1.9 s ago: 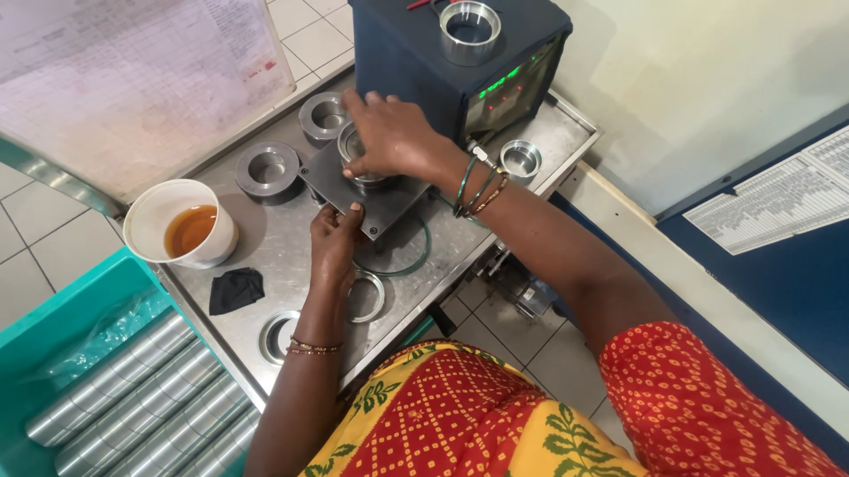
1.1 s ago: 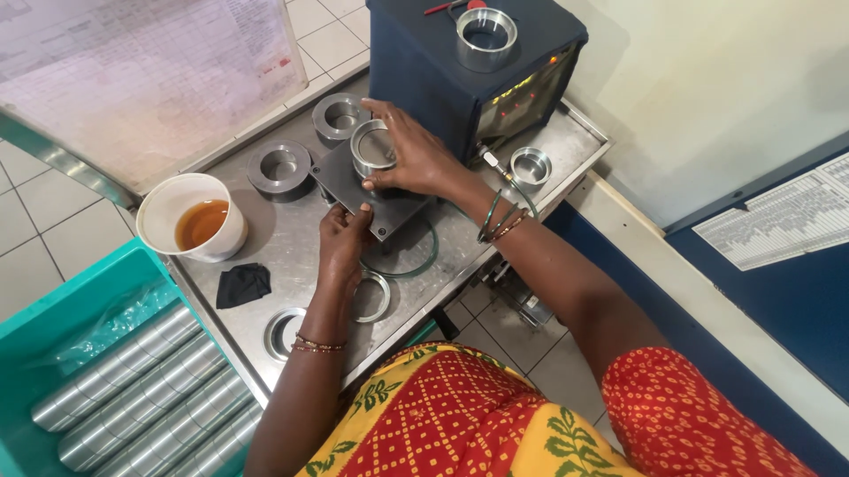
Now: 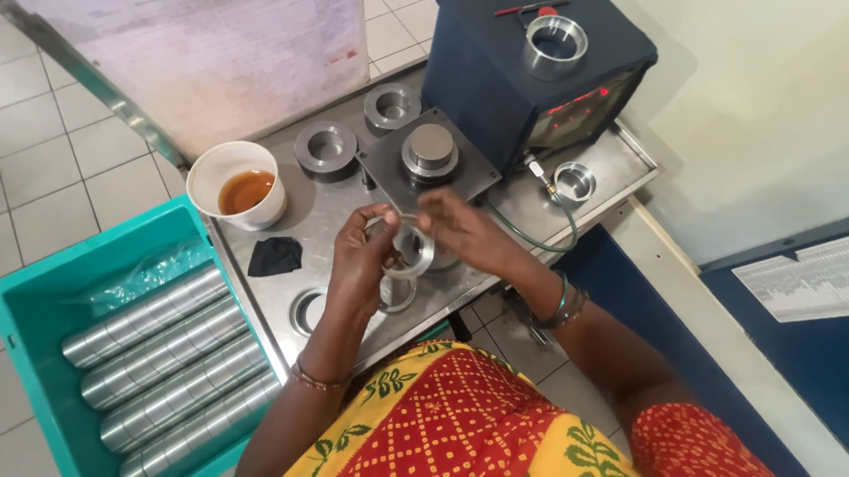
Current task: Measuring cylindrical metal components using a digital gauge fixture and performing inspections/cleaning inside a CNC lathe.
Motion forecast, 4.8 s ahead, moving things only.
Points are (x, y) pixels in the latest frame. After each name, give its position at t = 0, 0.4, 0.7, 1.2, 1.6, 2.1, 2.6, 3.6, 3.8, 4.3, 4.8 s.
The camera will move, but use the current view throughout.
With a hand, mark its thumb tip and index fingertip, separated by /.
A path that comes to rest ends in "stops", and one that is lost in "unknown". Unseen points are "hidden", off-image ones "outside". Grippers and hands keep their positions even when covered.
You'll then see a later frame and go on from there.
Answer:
shiny steel ring: (405, 248) (426, 218) (445, 134) (432, 139) (432, 141) (429, 141) (428, 139) (425, 149) (423, 142) stops
left hand: (394, 217)/(394, 210) (377, 196)/(400, 199) (406, 194)/(390, 188) (414, 195)/(416, 197) (415, 194)/(417, 197) (414, 195)/(416, 195) (414, 193)/(415, 192) (399, 189)/(395, 183) stops
right hand: (422, 230)/(413, 214) (419, 253)/(422, 174) (434, 167)/(451, 88) (422, 168)/(435, 95) (418, 164)/(442, 107) (415, 174)/(422, 100) (409, 162)/(426, 106) (447, 176)/(399, 129) (414, 174)/(424, 119) (409, 169)/(415, 109) (409, 182)/(416, 99)

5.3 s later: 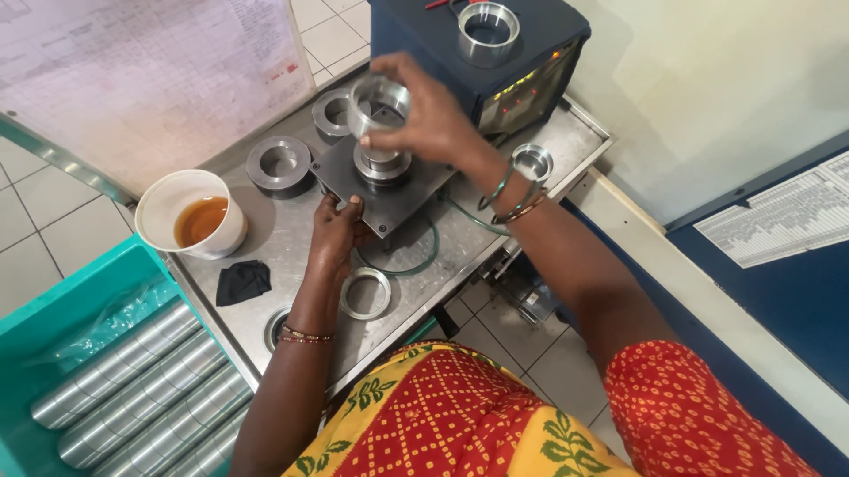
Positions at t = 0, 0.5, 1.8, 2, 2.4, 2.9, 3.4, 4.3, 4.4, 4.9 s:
shiny steel ring: (379, 109) (388, 288) (218, 371) (194, 391) (183, 399) (167, 368) (209, 325) (118, 285) (134, 285) (126, 292)
shiny steel ring: (531, 164) (531, 164) (325, 258) (301, 254) (302, 252) stops
small black cloth: (243, 281) (243, 281) (243, 281) (243, 281) (243, 281) (248, 262) (278, 293) (294, 292) (295, 307) (281, 347)
left hand: (358, 198)/(353, 191) (405, 317)/(387, 282) (196, 370)/(230, 367) (185, 396)/(209, 390) (176, 399)/(207, 370) (184, 353)/(192, 326) (280, 329)/(220, 288) (140, 271)/(127, 275) (150, 267)/(140, 275) (140, 263)/(145, 276)
right hand: (366, 145)/(375, 70) (397, 281)/(373, 270) (347, 269)/(345, 258) (316, 272)/(309, 262) (262, 264)/(269, 254) (248, 273)/(256, 257) (267, 280)/(247, 268) (305, 272)/(298, 275) (302, 295)/(298, 292) (298, 367)/(287, 351)

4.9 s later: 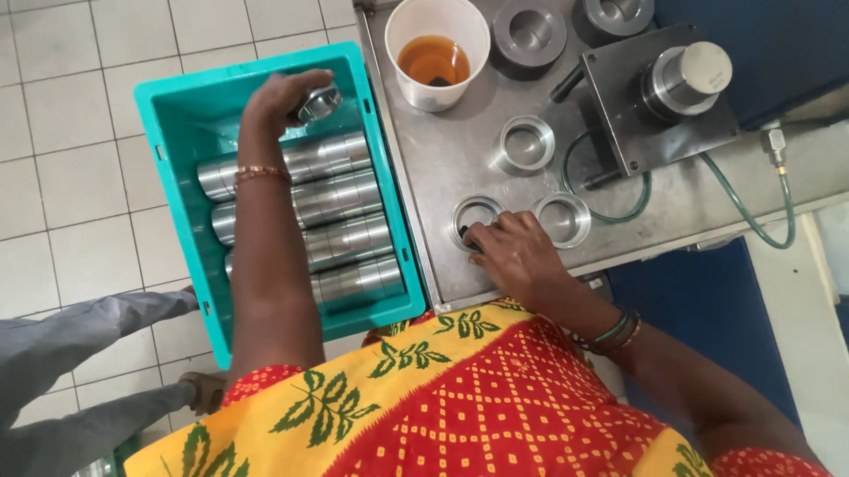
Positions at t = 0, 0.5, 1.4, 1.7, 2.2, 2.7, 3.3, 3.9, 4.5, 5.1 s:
shiny steel ring: (318, 102) (336, 114) (328, 130) stops
shiny steel ring: (525, 144) (525, 144) (525, 144) (525, 144) (529, 148) (524, 149) (526, 191) (508, 212) (291, 127) (285, 132)
shiny steel ring: (478, 223) (491, 220) (501, 218) (418, 175) (303, 117) (311, 107) (319, 106) (327, 104) stops
small black cloth: (468, 235) (524, 204) (485, 228) (532, 171) (518, 158) (536, 145) (562, 177) (532, 215) (554, 235) (555, 235)
left hand: (330, 77)/(319, 92) (352, 119)/(312, 102) (501, 260)/(499, 195) (411, 173)/(411, 159) (324, 96)/(295, 108) (330, 92)/(281, 95) (367, 88)/(334, 69) (523, 244)/(493, 174) (304, 107)/(288, 111) (309, 125)/(269, 131)
right hand: (472, 261)/(472, 241) (499, 214)/(505, 199) (517, 203)/(500, 183) (550, 164)/(543, 138) (514, 174)/(513, 140) (518, 167)/(529, 130) (540, 177)/(546, 151) (525, 192)/(511, 174) (566, 243)/(560, 213) (552, 254)/(552, 218)

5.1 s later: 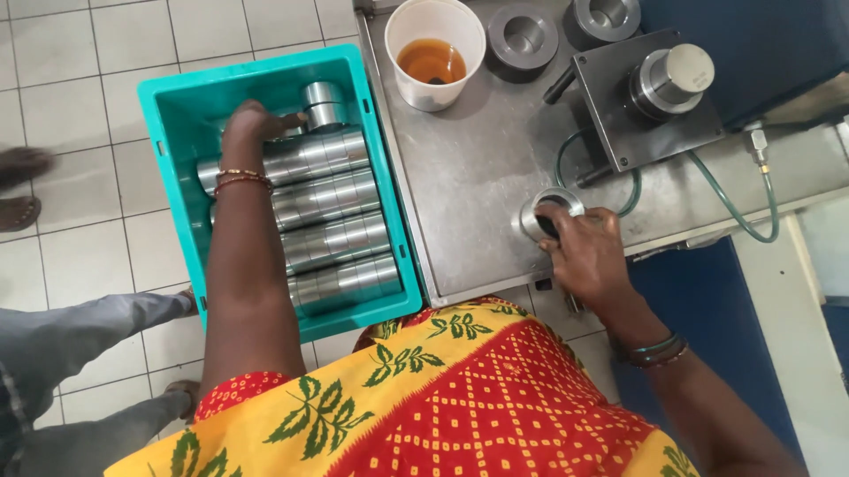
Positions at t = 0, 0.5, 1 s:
shiny steel ring: (552, 216) (509, 213) (468, 222)
small black cloth: (547, 223) (533, 216) (498, 225)
left hand: (306, 120)/(266, 126) (482, 261)/(512, 226) (482, 256)/(459, 193)
right hand: (544, 242)/(543, 207) (521, 195)/(507, 181) (494, 214)/(481, 190)

